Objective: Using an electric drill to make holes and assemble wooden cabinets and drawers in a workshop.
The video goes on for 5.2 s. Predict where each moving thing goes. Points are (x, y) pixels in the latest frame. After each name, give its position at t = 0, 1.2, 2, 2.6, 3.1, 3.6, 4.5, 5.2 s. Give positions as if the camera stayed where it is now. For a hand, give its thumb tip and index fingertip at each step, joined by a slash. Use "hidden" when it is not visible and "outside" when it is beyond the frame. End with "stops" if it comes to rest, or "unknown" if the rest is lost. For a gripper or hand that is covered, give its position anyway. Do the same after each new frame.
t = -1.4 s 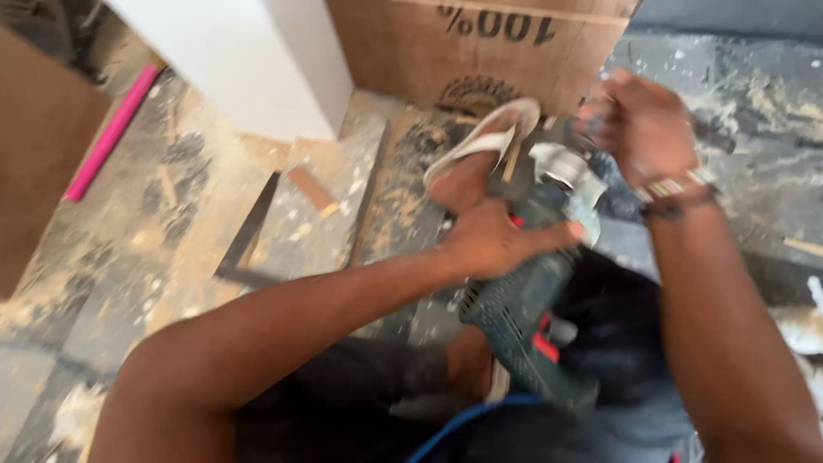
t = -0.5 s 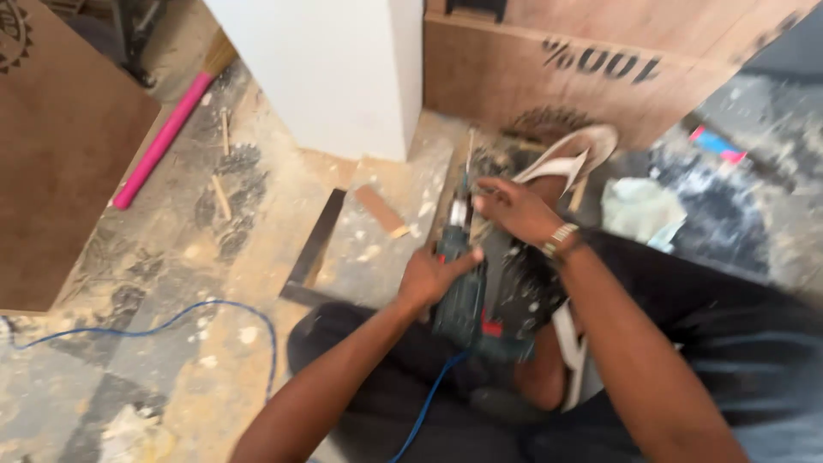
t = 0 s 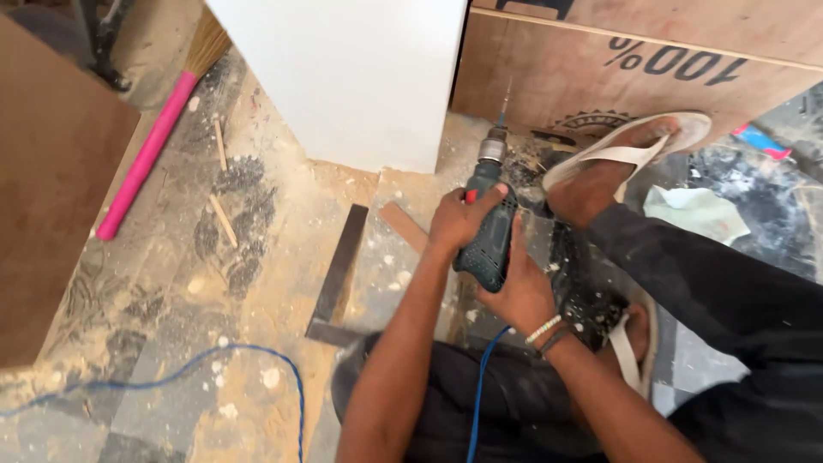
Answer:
dark green corded electric drill: (486, 225) (485, 209) (486, 211) (485, 210) (485, 209) (486, 209) (480, 206) (469, 211)
small metal screw: (511, 82) (499, 75) (500, 75) (499, 76) (498, 76) (502, 79) (498, 81) (492, 83)
left hand: (503, 193)/(478, 208) (501, 191)/(479, 203) (503, 191)/(480, 203) (502, 190)/(480, 203) (505, 187)/(478, 199) (508, 184)/(476, 196) (494, 221)/(465, 189) (474, 221)/(457, 195)
right hand: (478, 289)/(524, 218) (474, 277)/(520, 213) (475, 278)/(521, 214) (476, 277)/(521, 213) (472, 277)/(519, 212) (464, 273)/(519, 213) (464, 279)/(517, 209) (521, 310)/(513, 321)

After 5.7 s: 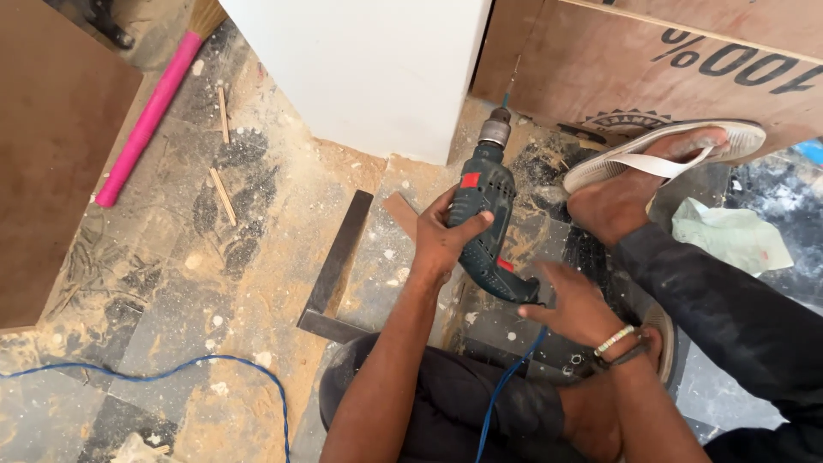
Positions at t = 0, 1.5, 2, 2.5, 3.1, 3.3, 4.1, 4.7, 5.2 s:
dark green corded electric drill: (484, 206) (494, 196) (498, 191) (500, 181) (503, 175) (497, 177) (495, 179) (524, 231) (557, 372)
small metal screw: (518, 63) (513, 54) (515, 50) (518, 43) (523, 39) (513, 50) (513, 51) hidden hidden
left hand: (486, 217)/(471, 186) (496, 202)/(482, 178) (494, 196)/(486, 177) (494, 187)/(487, 170) (493, 179)/(490, 165) (485, 179)/(492, 171) (484, 181)/(487, 174) (521, 220)/(512, 202) (569, 347)/(565, 334)
right hand: (525, 308)/(529, 270) (490, 271)/(532, 198) (478, 248)/(537, 183) (501, 261)/(542, 187) (497, 266)/(541, 187) (505, 262)/(540, 184) (495, 258)/(534, 181) (543, 317)/(571, 226) (580, 462)/(606, 364)

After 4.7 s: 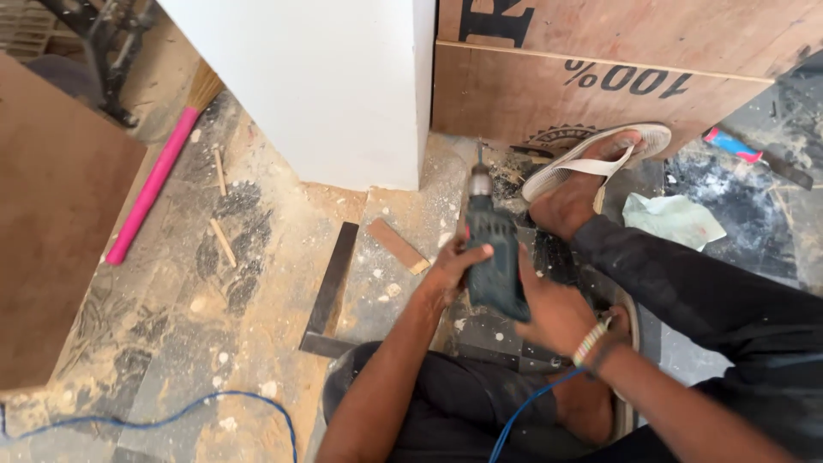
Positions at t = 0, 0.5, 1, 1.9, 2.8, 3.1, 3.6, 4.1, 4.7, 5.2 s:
dark green corded electric drill: (492, 255) (544, 380) (568, 427) (543, 385) (672, 345) (656, 346) (634, 335) (636, 339) stops
crumpled pale green bag: (673, 220) (673, 220) (673, 220) (611, 237) (655, 238) stops
small metal screw: hidden hidden hidden hidden (746, 174) (724, 170) (683, 190) stops
left hand: (488, 245)/(480, 233) (548, 352)/(545, 344) (561, 382)/(550, 363) (550, 358)/(532, 339) (693, 305)/(671, 288) (672, 322)/(655, 298) (649, 326)/(635, 301) stops
right hand: (521, 329)/(529, 245) outside/(587, 367) (680, 381)/(659, 326) (631, 262)/(630, 259) (769, 173)/(749, 168) (726, 177)/(708, 180) (688, 198)/(675, 201) stops

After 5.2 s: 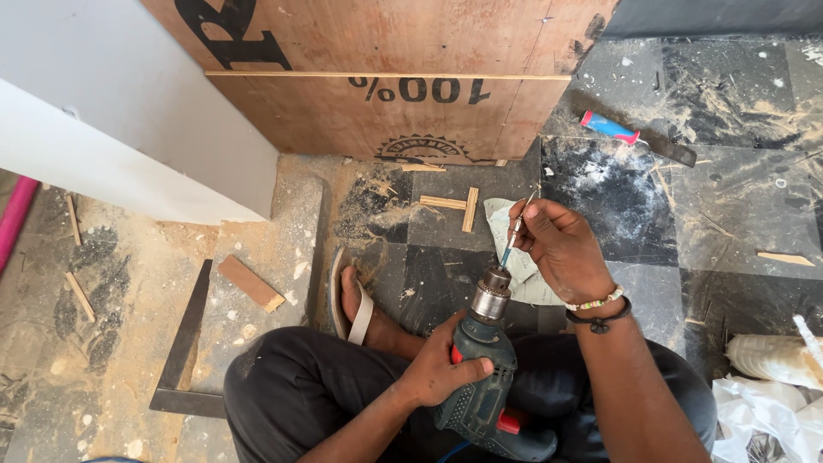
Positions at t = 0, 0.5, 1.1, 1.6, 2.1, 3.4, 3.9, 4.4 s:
dark green corded electric drill: (480, 374) (477, 371) (513, 332) (580, 316) (557, 268) (595, 228) (592, 214) (588, 205)
small metal screw: (531, 197) (510, 198) (498, 100) (543, 78) (542, 48) (573, 19) (577, 15) (575, 6)
left hand: (491, 366)/(491, 330) (488, 361)/(489, 328) (521, 322)/(499, 283) (536, 93)/(570, 98) (555, 45)/(573, 52) (671, 363)/(629, 354) (668, 359)/(627, 347) (666, 344)/(625, 335)
right hand: (536, 208)/(520, 219) (517, 219)/(502, 224) (496, 399)/(557, 320) (535, 405)/(551, 363) (513, 347)/(581, 283) unknown

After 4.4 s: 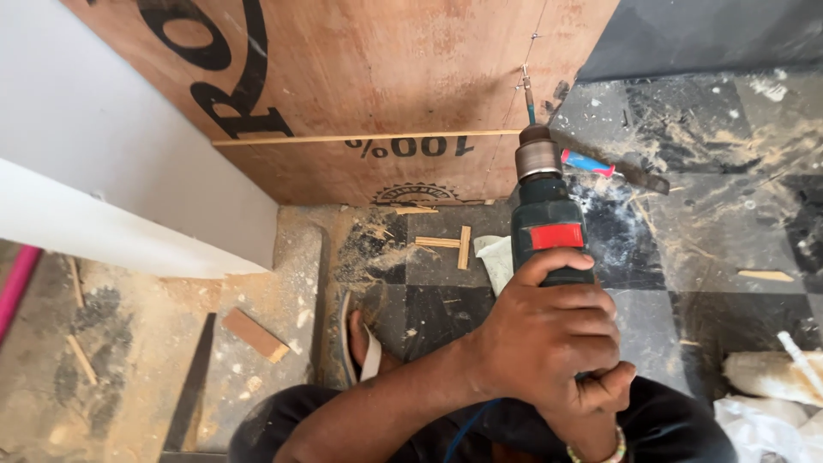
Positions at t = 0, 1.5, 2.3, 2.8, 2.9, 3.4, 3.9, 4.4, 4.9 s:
dark green corded electric drill: (550, 244) (538, 229) (554, 215) (555, 244) (566, 275) (557, 332) (432, 384) (456, 400) (460, 405)
crumpled pale green bag: (494, 261) (494, 261) (494, 261) (494, 261) (494, 261) (494, 261) (494, 261) (512, 289) (504, 277)
small metal screw: (525, 71) (513, 77) (519, 71) (519, 88) (517, 77) stops
left hand: (629, 369)/(593, 364) (593, 324)/(562, 335) (622, 322)/(590, 328) (616, 339)/(597, 332) (617, 353)/(603, 314) (543, 279)/(548, 263) (409, 329)/(439, 338) (431, 339)/(457, 350) (438, 343)/(463, 358)
right hand: (537, 433)/(582, 391) (556, 335)/(608, 235) (552, 333)/(608, 241) (539, 349)/(609, 247) (540, 352)/(610, 253) (538, 418)/(592, 334) (468, 446)/(458, 370) (528, 286)/(525, 287) (510, 291)/(507, 275)

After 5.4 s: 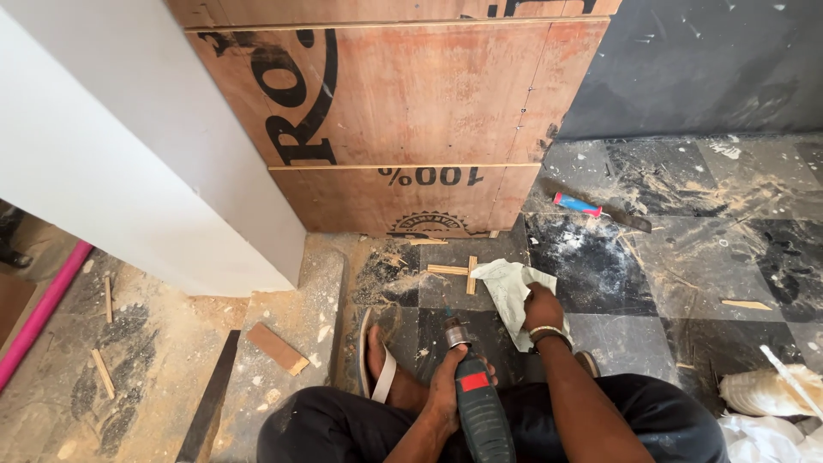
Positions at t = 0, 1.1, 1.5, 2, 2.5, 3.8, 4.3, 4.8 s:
dark green corded electric drill: (480, 401) outside outside outside outside (281, 262) (278, 252) (279, 248)
small metal screw: hidden (511, 330) (514, 343) (495, 357) (491, 353) (260, 123) (254, 113) (255, 112)
left hand: (461, 345)/(482, 360) (515, 434)/(514, 450) (521, 452)/(515, 461) (508, 456)/outside (500, 462)/outside (293, 262)/(273, 209) (286, 249)/(270, 200) (286, 246)/(270, 200)
right hand: (530, 297)/(530, 287) (516, 334)/(507, 332) (520, 341)/(507, 338) (505, 353)/(492, 355) (495, 360)/(482, 368) (257, 346)/(314, 262) (250, 335)/(307, 252) (254, 333)/(310, 250)

